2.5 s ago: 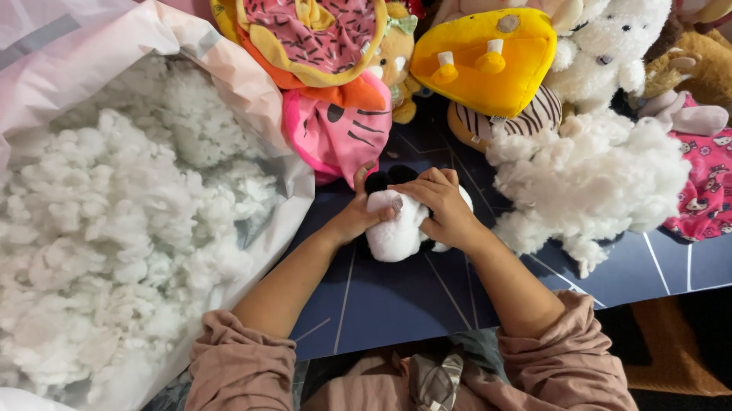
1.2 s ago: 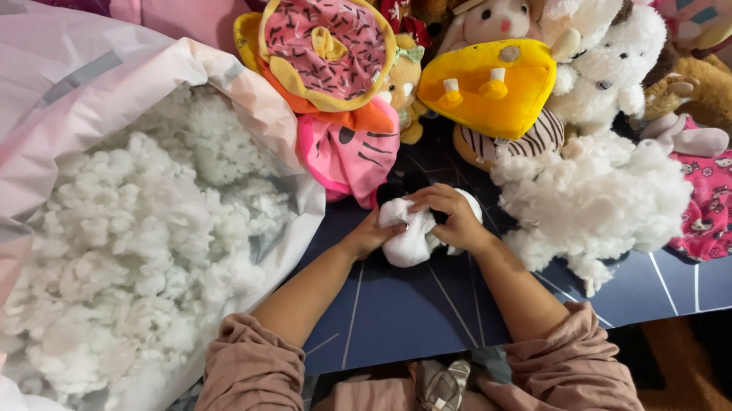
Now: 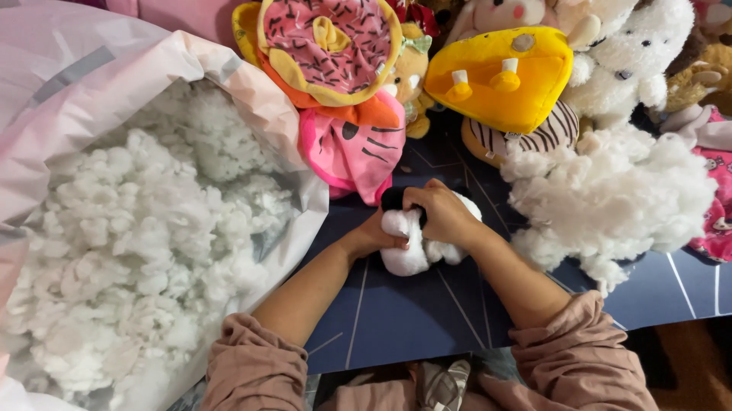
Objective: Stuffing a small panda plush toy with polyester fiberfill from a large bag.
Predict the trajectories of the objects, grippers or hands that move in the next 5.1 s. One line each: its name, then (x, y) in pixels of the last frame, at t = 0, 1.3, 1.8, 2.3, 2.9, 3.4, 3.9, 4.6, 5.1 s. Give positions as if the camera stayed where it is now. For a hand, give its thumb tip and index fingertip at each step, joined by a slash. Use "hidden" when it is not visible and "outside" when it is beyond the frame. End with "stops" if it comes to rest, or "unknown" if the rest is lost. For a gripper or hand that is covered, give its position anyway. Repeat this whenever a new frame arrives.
small black and white panda plush: (419, 232) (426, 227) (423, 230) (425, 234) (424, 228) (422, 229) (421, 235) (413, 217) (414, 216)
left hand: (411, 246)/(409, 209) (421, 217)/(416, 210) (413, 242)/(410, 213) (420, 256)/(406, 194) (427, 244)/(418, 202) (424, 247)/(409, 200) (412, 260)/(401, 207) (407, 205)/(398, 197) (406, 218)/(404, 200)
right hand: (424, 225)/(404, 211) (406, 213)/(412, 201) (418, 226)/(409, 218) (429, 214)/(404, 196) (419, 209)/(409, 201) (441, 224)/(417, 210) (426, 219)/(407, 203) (429, 235)/(428, 209) (417, 202)/(426, 203)

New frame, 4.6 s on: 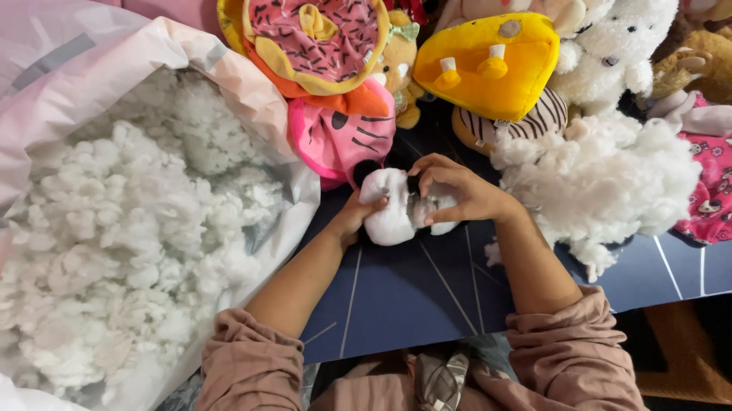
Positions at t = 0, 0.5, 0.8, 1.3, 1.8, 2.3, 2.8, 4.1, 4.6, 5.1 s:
small black and white panda plush: (405, 205) (406, 205) (408, 211) (413, 222) (414, 221) (414, 220) (412, 219) (416, 217) stops
left hand: (399, 194)/(391, 187) (398, 207)/(397, 190) (403, 223)/(403, 195) (408, 250)/(397, 191) (410, 253)/(396, 191) (396, 198)/(397, 182) (394, 193)/(394, 190) (405, 215)/(405, 194) (410, 235)/(409, 196) (416, 236)/(410, 195)
right hand: (421, 222)/(420, 196) (409, 190)/(418, 191) (408, 209)/(413, 197) (410, 206)/(387, 172) (416, 205)/(396, 177) (410, 192)/(399, 190) (427, 214)/(394, 184) (406, 210)/(406, 198) (405, 218)/(395, 176) (422, 192)/(404, 188)

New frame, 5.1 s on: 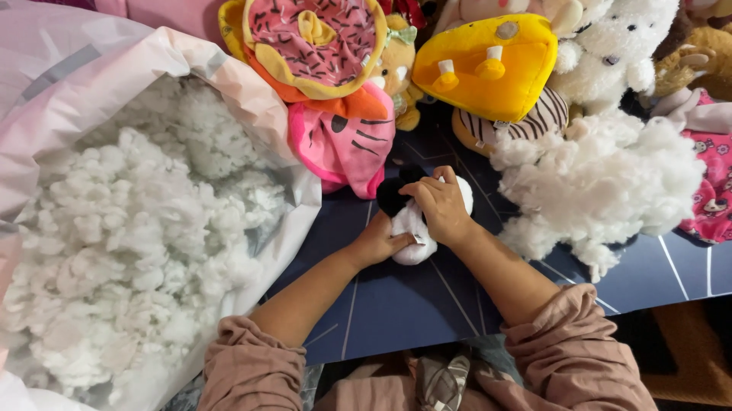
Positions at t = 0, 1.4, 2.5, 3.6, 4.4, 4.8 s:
left hand: (416, 237)/(410, 196) (409, 209)/(385, 176) (391, 199)/(384, 180) (387, 191)/(386, 184) (401, 206)/(394, 191) (398, 203)/(393, 187)
right hand: (419, 193)/(402, 190) (403, 187)/(410, 199) (417, 204)/(401, 190) (424, 216)/(404, 193) (408, 194)/(408, 193) (402, 198)/(402, 181)

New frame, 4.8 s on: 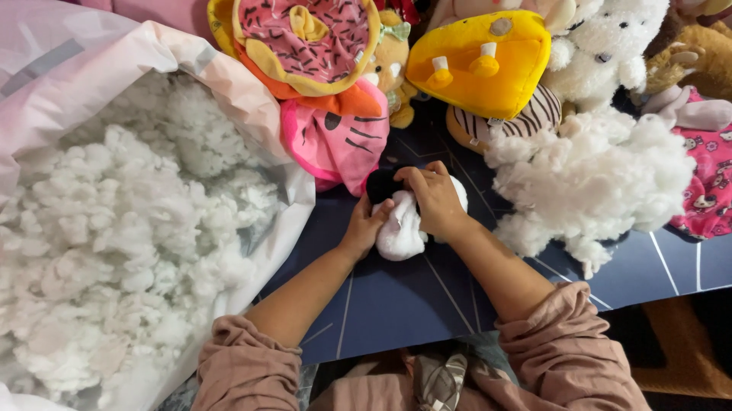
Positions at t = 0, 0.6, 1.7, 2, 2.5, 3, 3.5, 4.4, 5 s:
small black and white panda plush: (411, 217) (411, 220) (400, 195) (410, 218) (394, 228) (398, 232) (395, 230) (405, 236) (414, 235)
left hand: (393, 202)/(388, 185) (404, 218)/(386, 177) (385, 193)/(362, 169) (381, 192)/(375, 175) (381, 179)/(389, 177) (385, 188)/(393, 184) (384, 185)/(393, 184) (404, 213)/(397, 193) (404, 215)/(406, 202)
right hand: (397, 196)/(397, 179) (392, 219)/(390, 167) (399, 203)/(408, 198) (401, 213)/(407, 189) (393, 206)/(382, 173) (389, 207)/(396, 203) (395, 208)/(392, 206) (396, 199)/(402, 192) (403, 182)/(414, 194)

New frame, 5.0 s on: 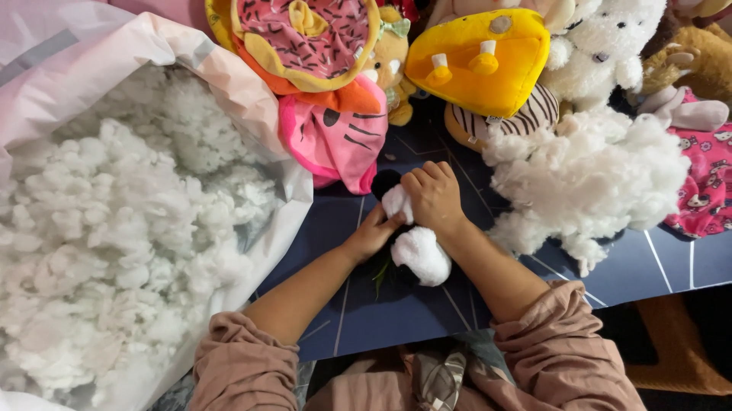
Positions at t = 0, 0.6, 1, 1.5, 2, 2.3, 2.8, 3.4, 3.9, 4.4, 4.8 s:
left hand: (403, 212)/(404, 199) (382, 180)/(400, 184) (380, 183)/(396, 182) (403, 204)/(402, 194) (398, 210)/(404, 203) (408, 219)/(411, 203) (398, 209)/(403, 194) (400, 211)/(399, 183) (410, 226)/(401, 189) (408, 226)/(401, 188) (383, 198)/(388, 184)
right hand: (402, 179)/(413, 191) (399, 200)/(391, 192) (404, 203)/(389, 195) (409, 209)/(397, 182) (409, 207)/(402, 187) (413, 215)/(399, 177) (396, 203)/(404, 187) (418, 212)/(397, 166) (413, 200)/(397, 181) (405, 185)/(398, 183) (409, 218)/(390, 172)

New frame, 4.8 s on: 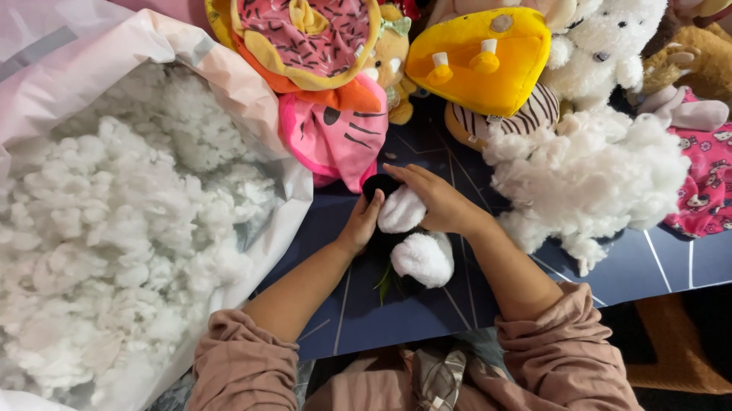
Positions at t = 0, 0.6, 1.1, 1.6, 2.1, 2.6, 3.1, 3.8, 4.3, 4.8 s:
small black and white panda plush: (412, 235) (419, 241) (404, 229) (399, 226) (409, 239) (413, 237) (404, 236) (412, 240) stops
left hand: (383, 197)/(388, 182) (411, 226)/(399, 189) (371, 184)/(372, 177) (365, 184)/(376, 177) (399, 208)/(389, 182) (397, 210)/(394, 184) (381, 191)/(377, 180) (397, 204)/(386, 186) (387, 197)/(376, 180) (394, 208)/(382, 186)
right hand: (408, 216)/(390, 170) (393, 218)/(399, 188) (399, 206)/(389, 176) (409, 197)/(397, 192) (390, 208)/(385, 182) (392, 200)/(394, 180) (389, 216)/(389, 194) (390, 199)/(400, 192) (396, 215)/(383, 177) (392, 199)/(405, 196)

